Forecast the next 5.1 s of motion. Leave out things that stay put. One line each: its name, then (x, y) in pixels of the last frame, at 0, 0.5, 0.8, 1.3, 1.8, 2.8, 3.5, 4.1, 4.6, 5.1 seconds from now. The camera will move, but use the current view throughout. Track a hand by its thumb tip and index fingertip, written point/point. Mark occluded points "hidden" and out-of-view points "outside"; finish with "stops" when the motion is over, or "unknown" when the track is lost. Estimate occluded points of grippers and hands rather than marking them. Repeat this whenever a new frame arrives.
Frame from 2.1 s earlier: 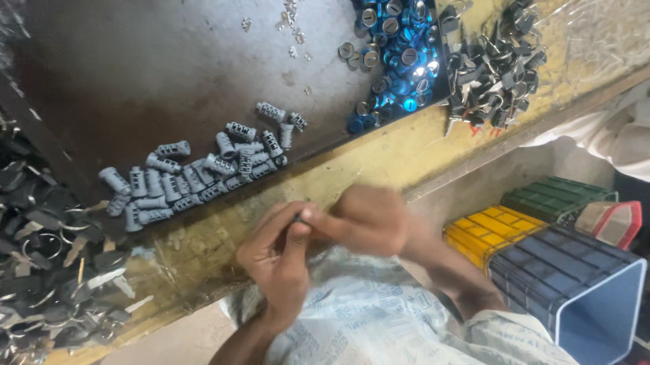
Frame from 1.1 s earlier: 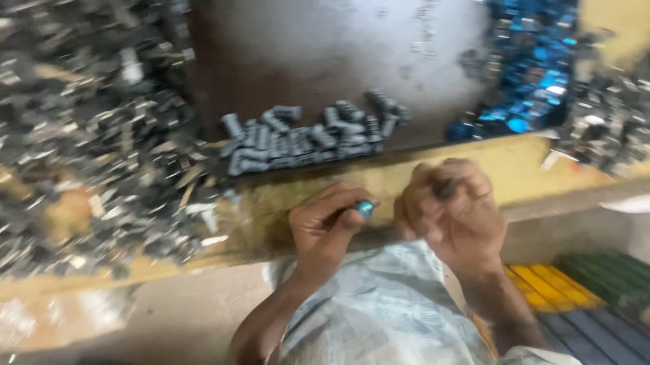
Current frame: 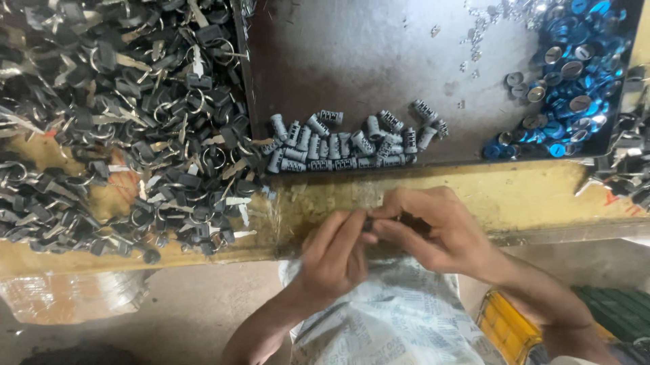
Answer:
grey lock cylinder with blue cap: (367, 225) (392, 202) (382, 203) (372, 204) stops
pair of black-headed keys on a ring: (408, 222) (400, 195) stops
tiny metal lock shutter assembly: hidden hidden hidden hidden hidden (390, 202) hidden hidden (384, 169) (393, 176)
left hand: (365, 229)/(368, 213) (395, 210)/(397, 192) (383, 207)/(383, 194) (389, 219)/(396, 220) (382, 199)/(387, 204) (377, 201)/(382, 201) (366, 181)/(372, 185) (358, 167)/(362, 169) (376, 166)/(383, 174) (382, 174)/(391, 179)
right hand: (382, 227)/(382, 223) (486, 128)/(483, 124) (470, 101)/(475, 109) (418, 221)/(415, 213) (436, 44)/(427, 33) (405, 200)/(398, 199) (402, 112)/(401, 108) (313, 29)/(318, 15) (389, 177)/(397, 173) (394, 180)/(406, 181)

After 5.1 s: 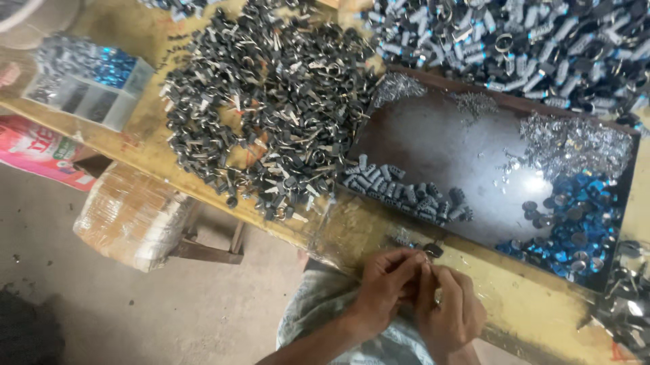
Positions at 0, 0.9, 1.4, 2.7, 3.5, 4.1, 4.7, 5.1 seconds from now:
tiny metal lock shutter assembly: (428, 261) (418, 274) hidden hidden hidden hidden hidden hidden
left hand: (419, 256)/(425, 266) (412, 277)/(420, 277) (419, 266)/(422, 273) (413, 248)/(419, 252) (399, 264)/(396, 272) (404, 259)/(400, 266) (412, 251)/(409, 261) (409, 252)/(407, 260)
right hand: (427, 263)/(437, 266) (416, 284)/(424, 269) (422, 269)/(428, 253) (426, 256)/(423, 241) (475, 246)/(479, 231) (506, 238)/(508, 223) (491, 205)/(495, 207) (502, 201)/(519, 200)

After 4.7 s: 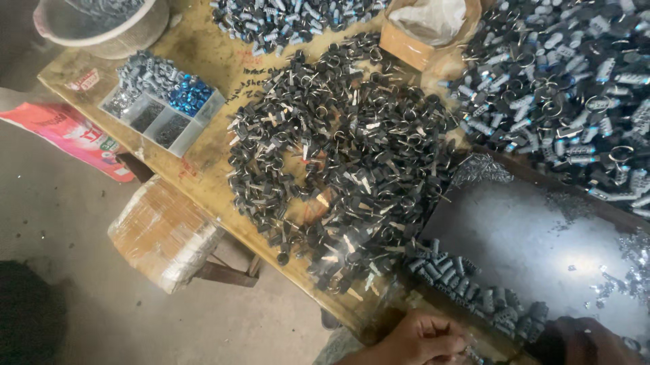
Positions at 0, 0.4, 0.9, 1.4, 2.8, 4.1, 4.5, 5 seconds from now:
left hand: (464, 342)/(458, 352) (461, 342)/(458, 352) (460, 350)/(455, 359) (462, 343)/(462, 357) outside outside (441, 359)/(443, 362) (437, 364)/(438, 359)
right hand: (557, 303)/(561, 305) (571, 302)/(592, 305) (579, 358)/(578, 345) (428, 291)/(424, 272) outside outside outside outside

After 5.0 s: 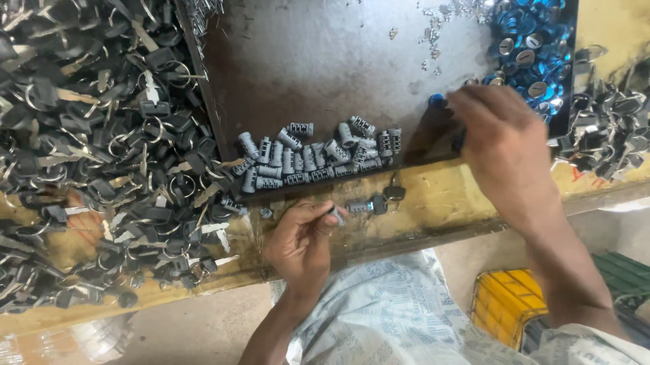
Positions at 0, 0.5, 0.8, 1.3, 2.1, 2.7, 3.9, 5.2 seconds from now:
pair of black-headed keys on a ring: (388, 198) (388, 198) (388, 198) (388, 198) (422, 198) hidden hidden hidden
grey slotted lock cylinder: (337, 214) (357, 219) (367, 249) (354, 236) (333, 214) (348, 221) hidden hidden
blue metal lock cap: (437, 100) (395, 193) (372, 246) (359, 232) (337, 211) (351, 217) hidden hidden
left hand: (332, 213)/(330, 209) (350, 219)/(350, 214) (368, 240)/(365, 233) (389, 241)/(399, 234) (338, 215)/(341, 198) (351, 220)/(357, 204) (350, 219)/(361, 195) (356, 204)/(372, 205)
right hand: (470, 112)/(454, 99) (421, 171)/(403, 162) (378, 252)/(377, 235) (381, 244)/(394, 238) (440, 217)/(442, 208) (385, 222)/(380, 217) (388, 203)/(370, 201) (445, 18)/(448, 18)

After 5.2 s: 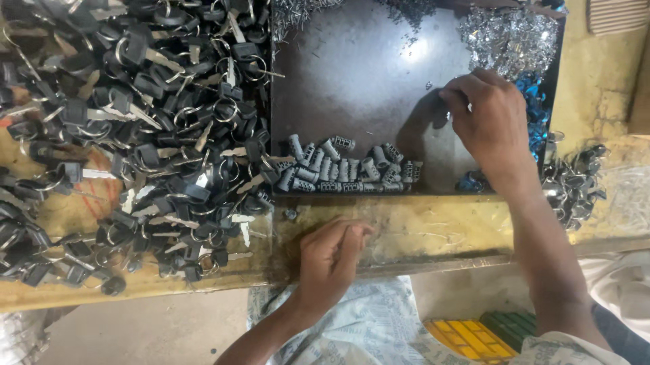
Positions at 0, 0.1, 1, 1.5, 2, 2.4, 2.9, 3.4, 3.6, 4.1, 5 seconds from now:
tiny metal lock shutter assembly: hidden hidden hidden hidden hidden (375, 233) (369, 234) (364, 222) hidden hidden (360, 229)
left hand: (357, 228)/(371, 231) (356, 226)/(370, 230) (362, 233)/(370, 240) (354, 222)/(358, 227) (361, 233)/(367, 235) (370, 235)/(370, 230) (361, 234)/(361, 231) (358, 227)/(366, 228) (351, 217)/(358, 217) (342, 220)/(348, 220) (347, 229)/(357, 228)
right hand: (450, 91)/(452, 92) (456, 89)/(458, 87) (381, 241)/(379, 236) (410, 79)/(407, 79) (397, 225)/(395, 220) (383, 231)/(383, 226) (378, 233)/(381, 231) (381, 207)/(380, 202) (396, 124)/(390, 121) (386, 123)/(356, 114) (366, 236)/(382, 232)

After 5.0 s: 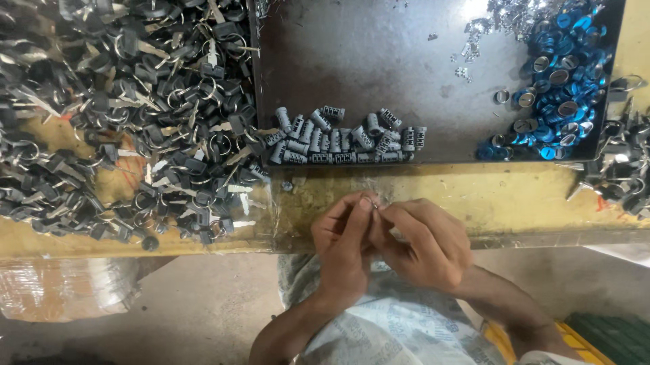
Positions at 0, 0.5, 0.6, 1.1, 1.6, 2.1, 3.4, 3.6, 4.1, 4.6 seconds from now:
grey slotted lock cylinder: (332, 113) (332, 113) (332, 113) (332, 113) (364, 159) (394, 202) (388, 201) (385, 198) (384, 199) (384, 204)
left hand: (365, 204)/(376, 204) (363, 208)/(374, 207) (362, 208)/(372, 205) (370, 200)/(377, 196) (366, 195)/(376, 199) (368, 201)/(378, 211) (385, 208)/(379, 198) (382, 198)/(383, 192) (385, 203)/(384, 196) (375, 209)/(373, 200)
right hand: (379, 210)/(390, 205) (377, 213)/(385, 209) (380, 210)/(384, 207) (390, 200)/(386, 189) (357, 104)/(348, 86) (405, 203)/(406, 186) (386, 214)/(393, 198) (436, 176)/(439, 163) (482, 129)/(467, 114) (447, 165)/(440, 146)

